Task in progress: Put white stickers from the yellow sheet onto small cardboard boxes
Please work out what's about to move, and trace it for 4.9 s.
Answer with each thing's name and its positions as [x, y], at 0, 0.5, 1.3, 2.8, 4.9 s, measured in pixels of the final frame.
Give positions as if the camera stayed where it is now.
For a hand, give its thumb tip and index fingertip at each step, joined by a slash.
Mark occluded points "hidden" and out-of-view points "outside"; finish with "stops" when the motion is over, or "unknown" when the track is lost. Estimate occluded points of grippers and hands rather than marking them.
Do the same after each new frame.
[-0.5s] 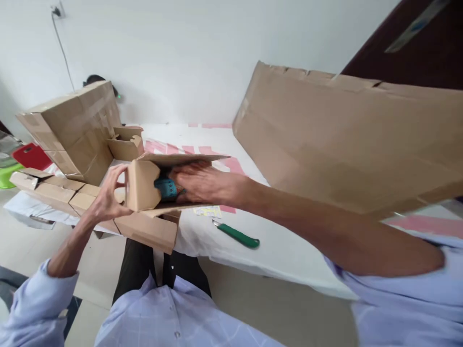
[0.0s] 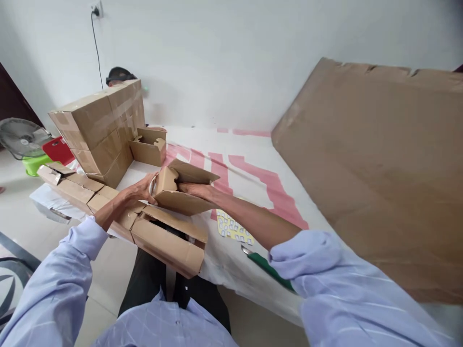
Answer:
small cardboard box: [182, 189] [177, 197] [177, 197] [177, 197] hidden
colorful printed pouch: [190, 180] [184, 161] [166, 153] [175, 130] hidden
left hand: [158, 207]/[165, 177] [148, 195]/[150, 177] [154, 149]/[149, 154] [162, 142]/[149, 118] unknown
right hand: [177, 193]/[176, 193] [183, 165]/[179, 157] [173, 149]/[183, 151] [184, 140]/[196, 135] [223, 216]/[218, 213]

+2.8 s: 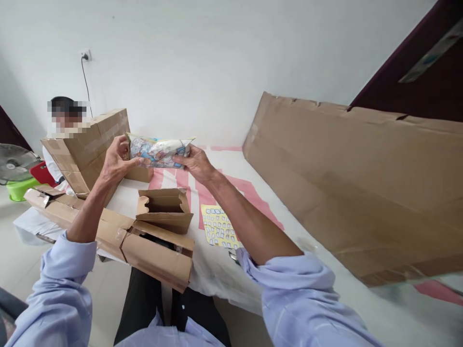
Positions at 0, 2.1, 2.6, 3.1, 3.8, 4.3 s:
small cardboard box: [164, 210] hidden [140, 164] [150, 172] stops
long small cardboard box: [158, 254] [158, 254] [158, 254] [165, 260] [172, 244] [182, 245]
right hand: [166, 159]/[176, 154] [206, 225]/[203, 223] [189, 290]/[192, 248] [185, 297]/[200, 247] [203, 271]/[203, 238] [228, 258]/[223, 254]

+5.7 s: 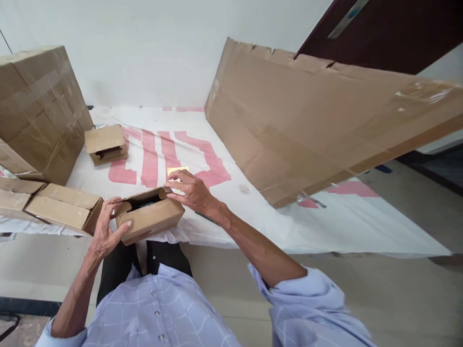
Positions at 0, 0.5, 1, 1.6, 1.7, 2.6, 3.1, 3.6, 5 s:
long small cardboard box: [148, 215] [143, 208] [139, 211] [148, 210] [158, 212] [162, 218] [162, 215] [157, 214] [158, 212]
left hand: [131, 220]/[125, 205] [129, 214]/[124, 203] [128, 215]/[124, 203] [137, 235]/[124, 198] [142, 244]/[129, 201] [161, 253]/[145, 205] [157, 251]/[141, 205] [172, 250]/[150, 201] unknown
right hand: [168, 192]/[164, 189] [203, 148]/[196, 155] [255, 182]/[250, 184] [245, 186]/[246, 197] [245, 190]/[250, 200] [239, 193]/[241, 199] [202, 196]/[198, 195] [166, 212]/[155, 207] [194, 228]/[195, 210]

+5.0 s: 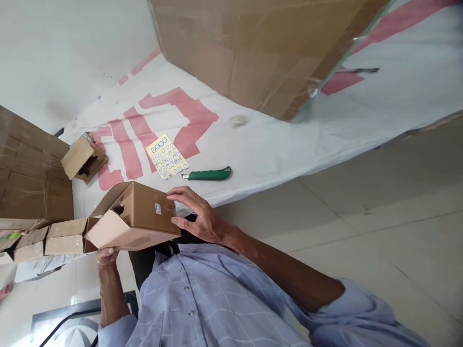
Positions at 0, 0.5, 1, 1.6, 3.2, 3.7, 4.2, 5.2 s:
long small cardboard box: [135, 218] [135, 218] [135, 217] [134, 225] [139, 233] [136, 209] [139, 211] [139, 211]
green tin can: hidden hidden hidden [127, 222] [143, 230] [136, 202] hidden hidden
small white sticker: [158, 208] [158, 209] [159, 210] [166, 213] hidden hidden hidden hidden
right hand: [172, 217]/[164, 200] [160, 210]/[151, 205] [159, 206]/[159, 211] [172, 210]/[172, 215] [174, 158]/[174, 159] unknown

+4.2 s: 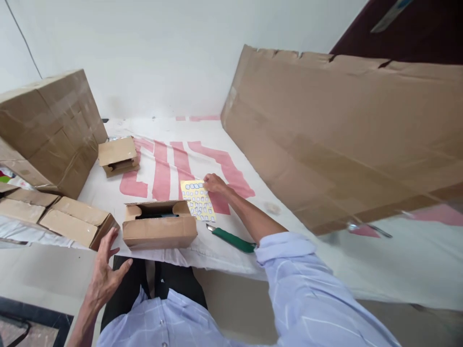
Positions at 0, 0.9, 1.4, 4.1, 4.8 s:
long small cardboard box: [159, 226] [159, 226] [159, 226] [181, 225] [177, 231]
yellow sticker sheet: [198, 200] [198, 190] [185, 170] hidden hidden
left hand: [129, 255]/[115, 229] [119, 236]/[109, 214] [149, 171]/[157, 173] [90, 212]/[95, 210] [173, 237]/[168, 217]
right hand: [206, 187]/[204, 184] [208, 173]/[210, 172] [194, 132]/[198, 137] [197, 240]/[198, 219] [191, 233]/[187, 232]

